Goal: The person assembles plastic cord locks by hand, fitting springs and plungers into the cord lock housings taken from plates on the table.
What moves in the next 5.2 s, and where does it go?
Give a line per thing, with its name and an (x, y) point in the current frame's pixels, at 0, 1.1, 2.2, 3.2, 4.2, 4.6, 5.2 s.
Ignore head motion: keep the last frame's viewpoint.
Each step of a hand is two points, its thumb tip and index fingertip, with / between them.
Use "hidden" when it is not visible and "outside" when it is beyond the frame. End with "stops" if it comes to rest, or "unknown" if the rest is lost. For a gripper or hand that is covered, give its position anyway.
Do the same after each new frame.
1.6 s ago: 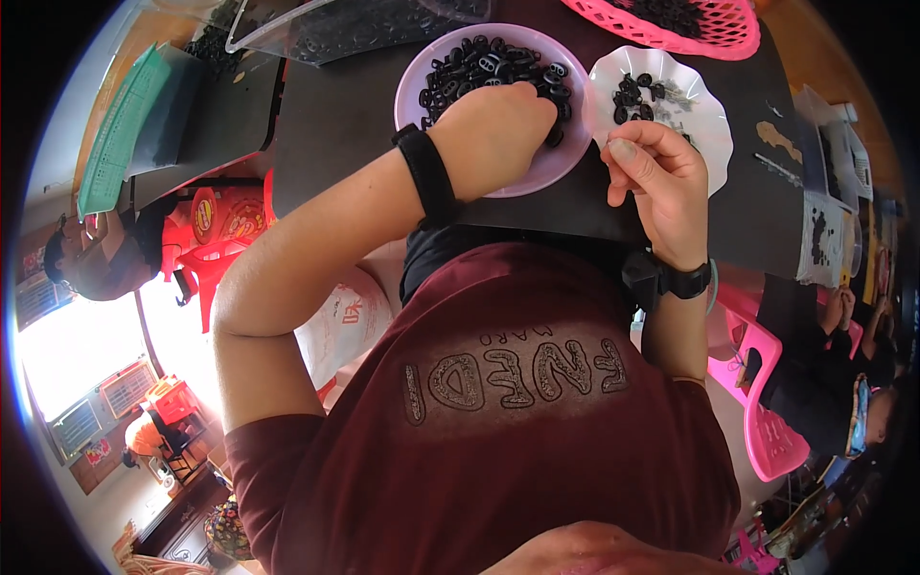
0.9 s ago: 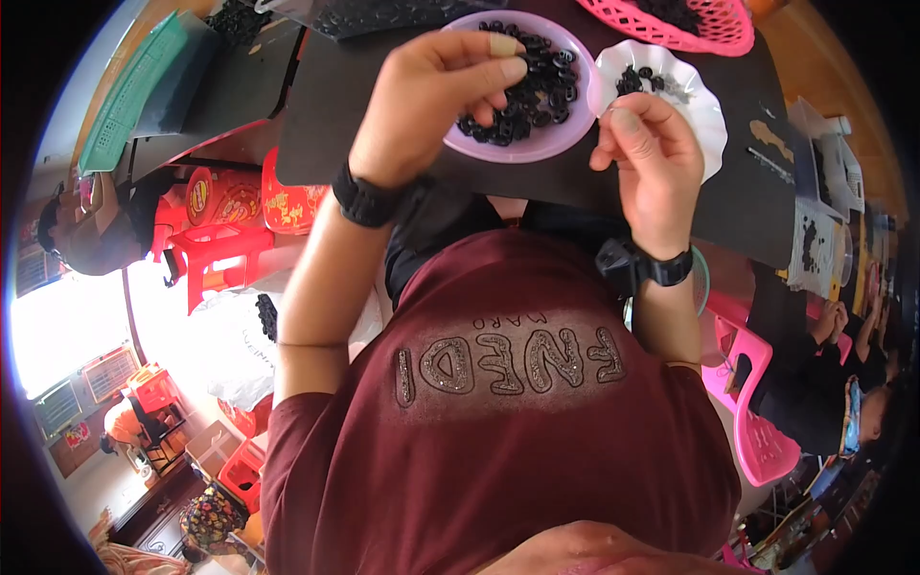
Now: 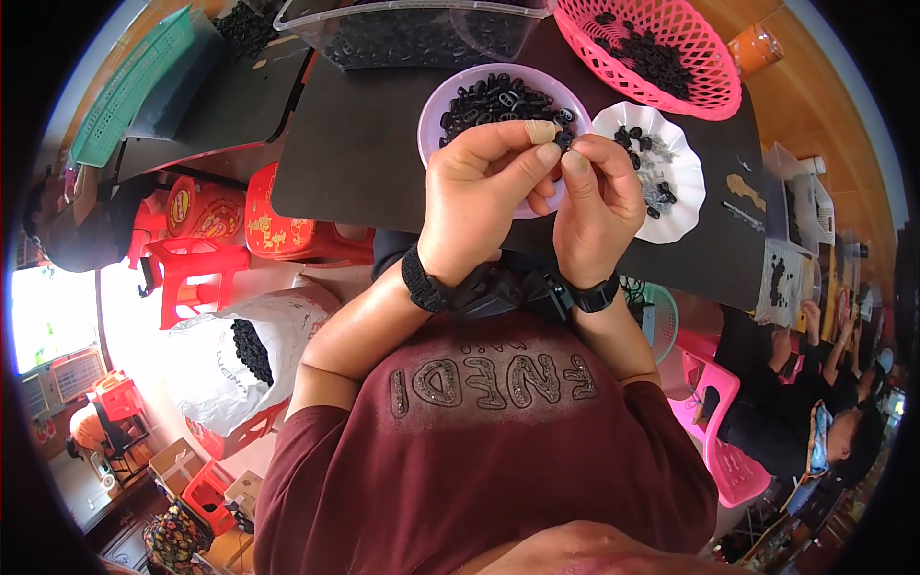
small black cord lock plunger: (563, 141) (563, 139) (625, 135) (562, 127) (528, 143) hidden hidden
black oval cord lock housing: hidden hidden (550, 174) (525, 142) (529, 159) stops
left hand: (550, 153)/(554, 133) (548, 149)/(551, 126) (536, 170)/(542, 160) (518, 143)/(523, 124) (514, 162)/(513, 143) (511, 152)/(510, 140) (510, 153)/(504, 148)
right hand: (567, 161)/(578, 147) (578, 160)/(573, 135) (629, 143)/(620, 126) (572, 134)/(560, 113) (543, 143)/(534, 129) (535, 169)/(528, 125) (532, 168)/(527, 136)

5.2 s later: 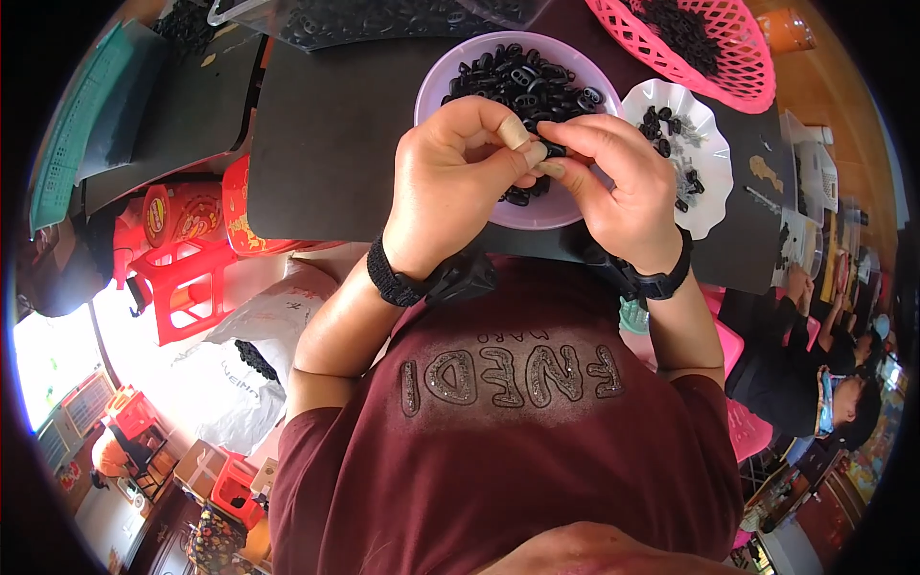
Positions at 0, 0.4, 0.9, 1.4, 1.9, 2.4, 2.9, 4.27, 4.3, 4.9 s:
small metal spring: hidden hidden hidden hidden hidden (701, 174) (645, 183) (585, 143) (584, 137) (581, 119)
left hand: (531, 147)/(524, 142) (541, 144)/(535, 133) (526, 139)/(522, 115) (523, 139)/(520, 116) (561, 118)/(560, 102) (544, 99)/(542, 80) (525, 135)/(537, 98) (544, 133)/(546, 122) (548, 127)/(550, 114) (557, 116)/(569, 95)
right hand: (556, 164)/(553, 129) (573, 161)/(574, 130) (739, 133)/(738, 123) (693, 144)/(691, 142) (693, 145)/(696, 144) (713, 186)/(710, 167) (655, 194)/(655, 178) (603, 151)/(595, 131) (601, 147)/(595, 125) (592, 127)/(583, 106)

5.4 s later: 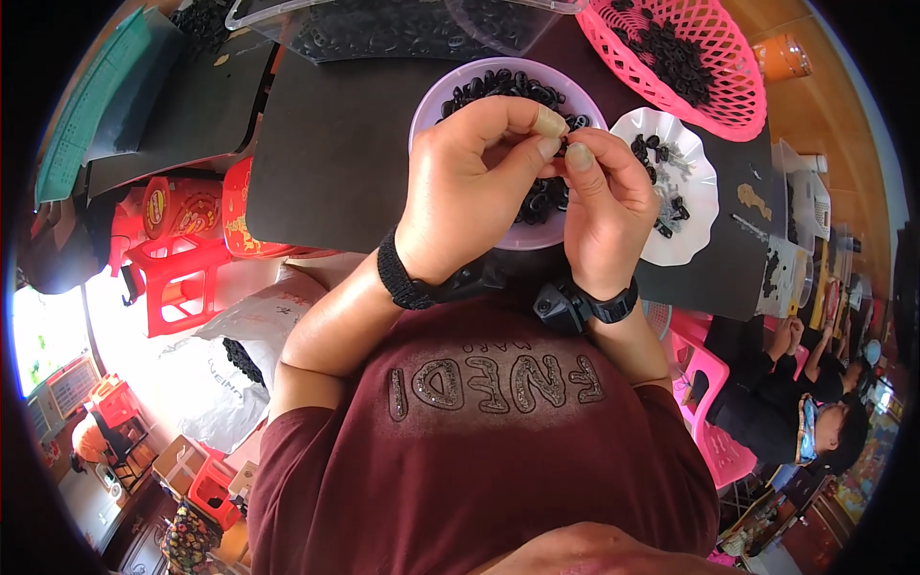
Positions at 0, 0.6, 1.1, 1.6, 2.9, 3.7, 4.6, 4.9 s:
small black cord lock plunger: (562, 144) (552, 147) (555, 148) (558, 164) (598, 171) (569, 153) (525, 157) (523, 158)
small metal spring: (568, 141) (560, 142) (561, 146) (574, 169) hidden hidden hidden hidden
black oval cord lock housing: hidden hidden hidden hidden (547, 106) (544, 173) (527, 174) (524, 172)
left hand: (545, 139)/(550, 123) (534, 141)/(533, 128) (533, 146)/(537, 139) (537, 161)/(540, 130) (532, 119)/(527, 106) (534, 177)/(537, 139) (514, 178)/(514, 140) (513, 173)/(508, 144)
right hand: (574, 154)/(570, 136) (582, 150)/(566, 128) (578, 151)/(566, 134) (585, 160)/(550, 185) (609, 176)/(598, 160) (583, 161)/(576, 145) (544, 161)/(535, 149) (538, 169)/(532, 149)

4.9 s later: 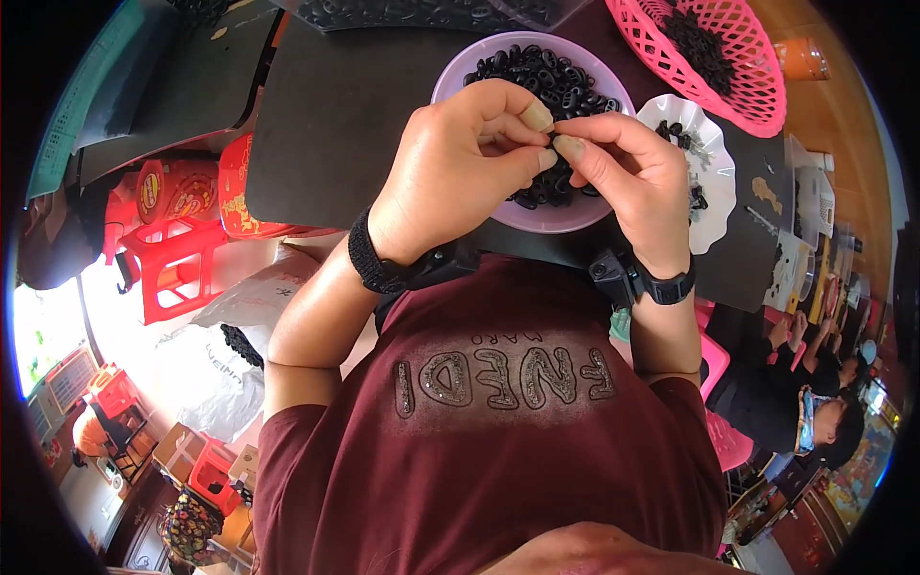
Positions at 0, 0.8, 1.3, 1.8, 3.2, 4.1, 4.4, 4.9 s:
black oval cord lock housing: (552, 151) (560, 157) (571, 157) (659, 121) hidden hidden hidden hidden
left hand: (541, 152)/(536, 121) (544, 158)/(513, 143) (550, 158)/(523, 141) (540, 119)/(533, 108) (514, 114)/(505, 100) (532, 149)/(531, 131) unknown
right hand: (568, 149)/(562, 128) (559, 176)/(567, 145) (562, 182)/(572, 145) (651, 132)/(661, 106) (595, 147)/(593, 132) (714, 171)/(709, 164) (705, 167)/(700, 162) (722, 166)/(715, 160)

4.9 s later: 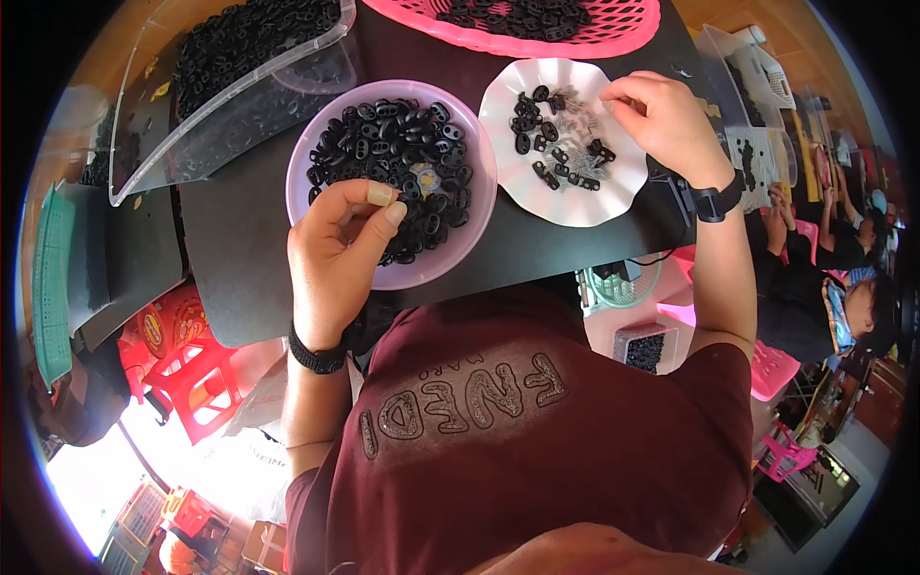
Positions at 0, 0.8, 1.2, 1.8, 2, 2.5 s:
small metal spring: hidden hidden hidden (574, 164) (559, 185) (538, 194)
left hand: (393, 211)/(385, 194) (399, 211)/(391, 194) (402, 206)/(395, 192) (417, 149)/(418, 141) (437, 148)/(433, 141) (432, 151)/(434, 135)
right hand: (619, 103)/(610, 99) (604, 132)/(596, 127) (604, 136)/(603, 133) (596, 172)/(582, 167) (579, 187)/(563, 176) (552, 200)/(541, 188)

